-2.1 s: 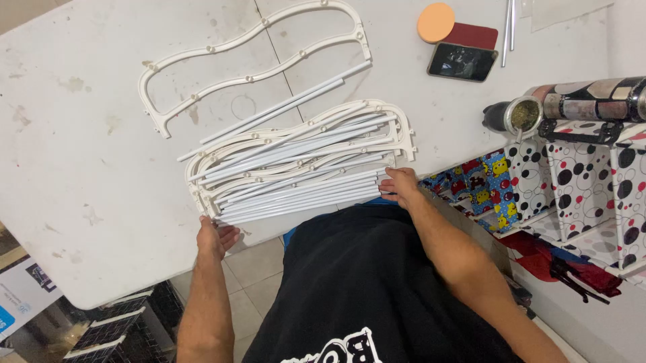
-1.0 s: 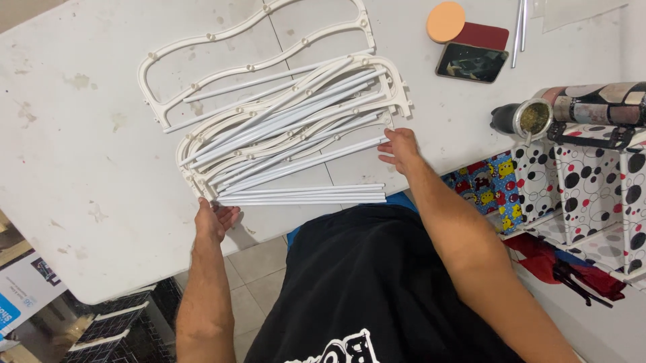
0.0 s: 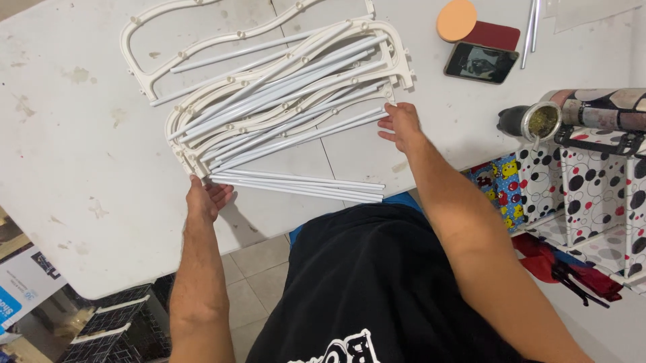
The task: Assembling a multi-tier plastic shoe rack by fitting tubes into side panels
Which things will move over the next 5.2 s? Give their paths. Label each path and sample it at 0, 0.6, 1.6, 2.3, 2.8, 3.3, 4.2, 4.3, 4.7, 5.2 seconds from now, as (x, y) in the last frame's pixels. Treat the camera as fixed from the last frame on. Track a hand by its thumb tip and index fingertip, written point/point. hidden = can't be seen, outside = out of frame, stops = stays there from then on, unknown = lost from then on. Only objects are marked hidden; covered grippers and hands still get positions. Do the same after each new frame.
stack of white side panels and tubes: (291, 99) (286, 81) (283, 76) stops
bunch of white tubes: (298, 187) (298, 187) (297, 177) (312, 188) (362, 138) (363, 150) (387, 113) (384, 116) (398, 119) (442, 89)
small bunch of white tubes: hidden (305, 120) (305, 120) (305, 120) (305, 119) (301, 128) (365, 120) (364, 122) (385, 122) (439, 89)
left hand: (190, 176)/(210, 186) (183, 164)/(205, 174) (259, 181)/(269, 185) (299, 191)/(298, 188) (294, 147)/(293, 124) (291, 139)/(290, 129) (393, 145)/(395, 141) (393, 148)/(393, 142) (431, 157)/(414, 144) (453, 131)/(423, 106)
right hand: (388, 104)/(396, 106) (385, 92)/(392, 93) (338, 202)/(330, 174) (346, 195)/(344, 191) (403, 196)/(404, 189) (405, 210)/(406, 205) (381, 169)/(384, 159) (378, 183)/(381, 174) (407, 197)/(405, 172) (428, 146)/(429, 137)

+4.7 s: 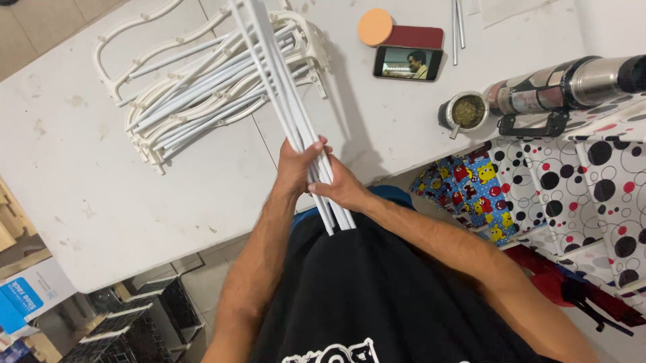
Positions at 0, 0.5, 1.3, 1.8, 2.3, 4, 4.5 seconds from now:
bunch of white tubes: (298, 113) (360, 88) (350, 52) (357, 72) stops
small bunch of white tubes: (287, 116) (356, 88) (345, 52) (346, 65) hidden hidden hidden
left hand: (325, 144)/(314, 135) (358, 122)/(336, 103) (318, 200)/(310, 188) (332, 228)/(327, 216) (322, 246)/(320, 241) (291, 201)/(288, 190) (307, 195)/(303, 187)
right hand: (307, 183)/(312, 162) (350, 141)/(351, 133) (359, 103)/(378, 81) (377, 163)/(385, 151) (359, 228)/(362, 222) (347, 264)/(352, 257) (340, 214)/(344, 204)

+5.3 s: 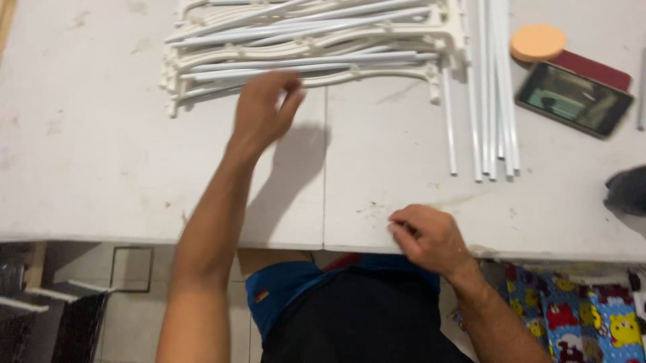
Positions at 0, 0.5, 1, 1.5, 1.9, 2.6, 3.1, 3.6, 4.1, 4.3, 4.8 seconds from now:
small bunch of white tubes: (298, 25) (298, 25) (298, 14) (300, 20) (300, 24) (307, 17) (291, 11) (457, 73) (499, 79) (496, 81) (494, 90)
left hand: (299, 95)/(299, 91) (311, 32)/(302, 21) (284, 0)/outside (304, 33)/(294, 39) (315, 36)/(297, 37) (307, 23)/(293, 25) outside (441, 50)/(442, 25) (368, 108)/(379, 81) (344, 91)/(349, 65) (297, 55)/(293, 39)
right hand: (389, 232)/(388, 227) (390, 222)/(392, 221) (389, 219)/(392, 221) (390, 218)/(394, 219) (389, 219)/(394, 220) (389, 218)/(393, 219) (395, 205)/(396, 189) (452, 163)/(465, 139) (482, 139)/(499, 119) (478, 141)/(496, 117) (456, 164)/(485, 138)

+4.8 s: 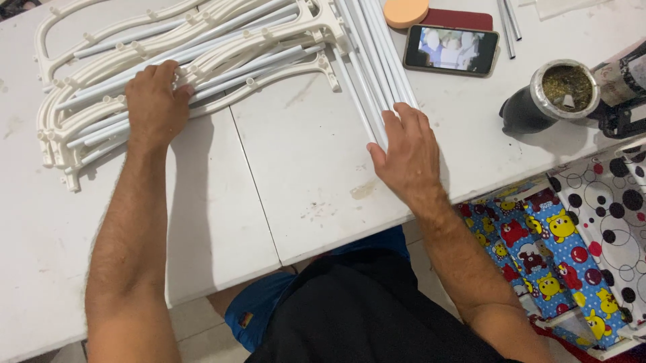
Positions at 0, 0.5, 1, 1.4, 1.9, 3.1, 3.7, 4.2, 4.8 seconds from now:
wavy white plastic side panel: (187, 58) (186, 62) (137, 38) (241, 152) (233, 214) (208, 231) (126, 255) (175, 200) (218, 178)
white tube: hidden hidden hidden hidden (387, 78) (158, 227) (184, 314) (504, 108) (366, 61)
left hand: (188, 88)/(177, 74) (175, 74)/(178, 72) (140, 43)/(139, 47) (196, 181)/(198, 187) (229, 237)/(231, 230) (230, 259)/(222, 263) (42, 274)/(41, 257) (165, 180)/(143, 202) (233, 157)/(225, 148)
right hand: (371, 146)/(385, 116) (327, 214)/(324, 203) (326, 215)/(325, 202) (361, 203)/(363, 204) (367, 108)/(381, 108) (307, 177)/(312, 167) (262, 266)/(261, 243) (463, 149)/(428, 137) (363, 71)/(348, 94)

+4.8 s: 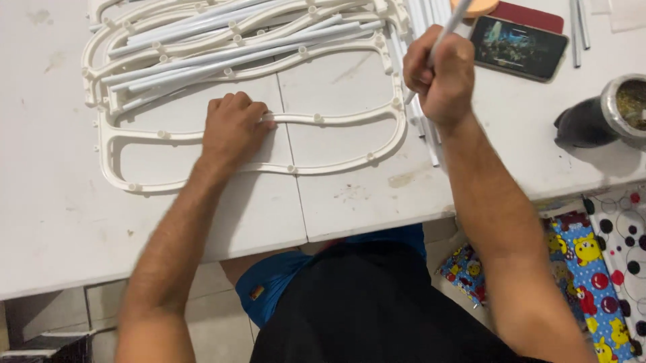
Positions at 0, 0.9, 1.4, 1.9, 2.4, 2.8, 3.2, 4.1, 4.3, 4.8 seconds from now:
wavy white plastic side panel: (254, 144) (248, 156) (246, 154) (249, 156) (245, 156) (248, 156) stops
white tube: (444, 38) (431, 35) (466, 23) (435, 34) (426, 45) stops
white tube: hidden hidden hidden hidden hidden (465, 57) (602, 108) (483, 91) (478, 90) (431, 81)
left hand: (272, 125)/(265, 114) (363, 176)/(345, 129) (360, 175)/(345, 126) (363, 176)/(347, 129) (361, 174)/(347, 129) (353, 169)/(348, 129) (349, 176)/(340, 125) (349, 172)/(334, 122) stops
right hand: (447, 45)/(417, 71) (435, 43)/(419, 72) (437, 49)/(422, 76) (407, 44)/(414, 74) (461, 55)/(468, 43) (461, 79)/(472, 80) (573, 92)/(590, 84) (384, 129)/(398, 149) (379, 130)/(396, 150) (442, 88)/(432, 113)

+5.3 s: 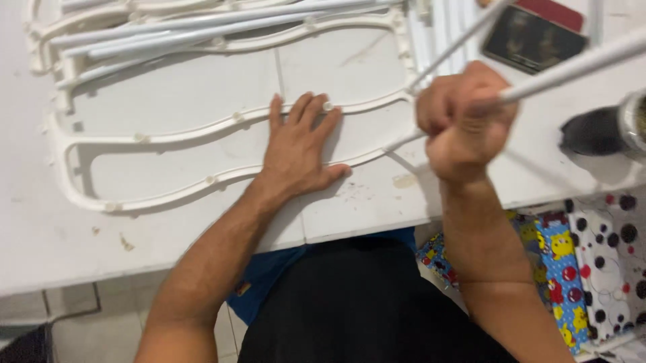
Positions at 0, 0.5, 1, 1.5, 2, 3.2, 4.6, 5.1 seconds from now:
white tube: (525, 91) (493, 87) stops
white tube: hidden (471, 50) (525, 80) (488, 273) (371, 49) (376, 36) (356, 18) (356, 18)
white tube: hidden hidden hidden hidden hidden hidden (473, 47) (501, 44)
left hand: (350, 170)/(339, 108) (350, 171)/(339, 111) (355, 173)/(338, 113) (316, 178)/(286, 106) (321, 170)/(291, 104) (321, 168)/(289, 100) (333, 353)/(329, 299) unknown
right hand: (489, 93)/(463, 111) (464, 85)/(480, 83) (521, 100)/(518, 86) (562, 328)/(560, 283) (343, 65)/(348, 87) (348, 49)/(355, 71) (479, 108)/(485, 92) (500, 108)/(493, 110)

